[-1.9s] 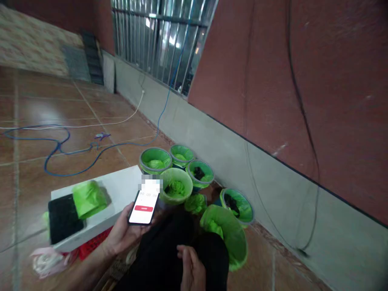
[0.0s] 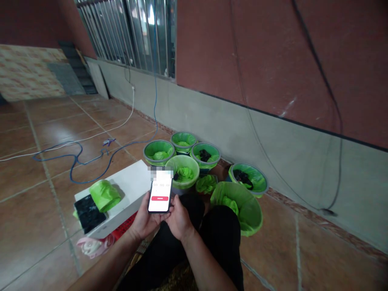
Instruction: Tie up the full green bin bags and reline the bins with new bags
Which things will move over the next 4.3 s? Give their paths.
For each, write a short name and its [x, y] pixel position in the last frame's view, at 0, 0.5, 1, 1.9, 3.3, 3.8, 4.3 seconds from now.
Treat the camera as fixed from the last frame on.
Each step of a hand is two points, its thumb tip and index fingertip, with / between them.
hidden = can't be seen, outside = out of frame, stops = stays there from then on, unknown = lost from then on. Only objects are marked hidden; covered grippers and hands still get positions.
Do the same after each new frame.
smartphone with lit screen: [160, 192] [160, 192] [160, 192] [157, 194] [148, 190] [145, 188] [144, 184]
left hand: [152, 194]/[167, 193] [152, 194]/[167, 194] [152, 194]/[166, 193] [150, 195]/[164, 195] [144, 193]/[155, 191] [130, 196]/[145, 189] [148, 201]/[156, 200]
right hand: [175, 192]/[164, 193] [174, 192]/[163, 194] [174, 192]/[163, 193] [170, 192]/[159, 193] [159, 189]/[151, 194] [157, 186]/[149, 192] [167, 181]/[167, 184]

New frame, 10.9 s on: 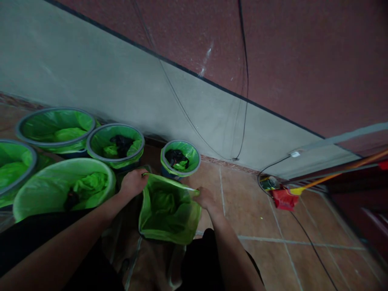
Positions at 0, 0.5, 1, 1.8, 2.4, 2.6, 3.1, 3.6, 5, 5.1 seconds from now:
green drawstring bin bag: [169, 210] [169, 207] [169, 204] [166, 210] [170, 206] [170, 207] [163, 205] [165, 200] [169, 205] [168, 206]
left hand: [146, 175]/[147, 177] [142, 175]/[139, 177] [134, 176]/[137, 177] [139, 225]/[151, 223] [147, 208]/[155, 211] [141, 220]/[150, 225] [146, 211]/[150, 212] [154, 201]/[155, 203] [167, 158]/[170, 166] [173, 163]/[174, 169]
right hand: [192, 197]/[195, 196] [192, 202]/[195, 197] [203, 214]/[199, 206] [179, 208]/[176, 204] [186, 189]/[183, 189] [189, 188]/[184, 188] [173, 203]/[170, 203] [168, 222]/[169, 212] [195, 166]/[194, 170] [192, 167]/[192, 169]

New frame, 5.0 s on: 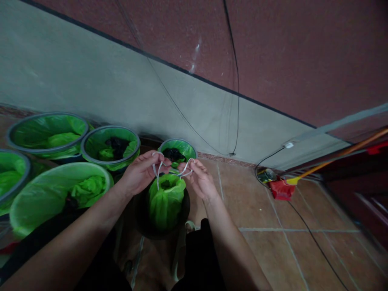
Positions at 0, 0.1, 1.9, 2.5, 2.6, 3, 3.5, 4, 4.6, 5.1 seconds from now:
green drawstring bin bag: [166, 201] [166, 203] [161, 208] [158, 209] [158, 212] [160, 216] [159, 213] [161, 215] [161, 215] [159, 212]
left hand: [161, 156]/[165, 164] [168, 160]/[169, 166] [161, 177]/[162, 183] [163, 179]/[164, 186] [163, 181]/[165, 187] [173, 196]/[171, 202] [170, 188]/[168, 197] [167, 195]/[173, 195] [166, 191]/[169, 193] [167, 190]/[167, 194]
right hand: [190, 162]/[189, 166] [187, 163]/[188, 165] [180, 204]/[181, 207] [172, 199]/[173, 206] [170, 200]/[173, 208] [166, 195]/[169, 203] [169, 191]/[167, 194] [175, 191]/[172, 193] [169, 194]/[166, 195] [173, 184]/[173, 189]

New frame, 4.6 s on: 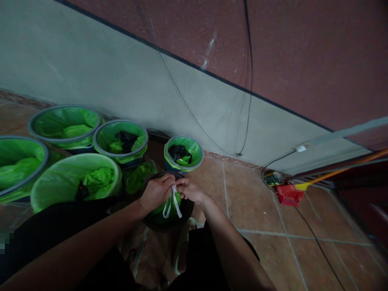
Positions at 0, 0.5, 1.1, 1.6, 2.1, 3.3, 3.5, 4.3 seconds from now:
left hand: [172, 186]/[175, 187] [173, 185]/[172, 189] [166, 180]/[166, 184] [175, 180]/[171, 186] [177, 185]/[172, 193] [176, 177]/[178, 183] [176, 176]/[177, 183] [171, 174]/[167, 182]
right hand: [175, 188]/[171, 189] [179, 180]/[178, 184] [186, 176]/[191, 185] [180, 171]/[178, 179] [182, 169]/[176, 171] [168, 185]/[167, 180] [168, 185]/[168, 180] [170, 185]/[164, 181]

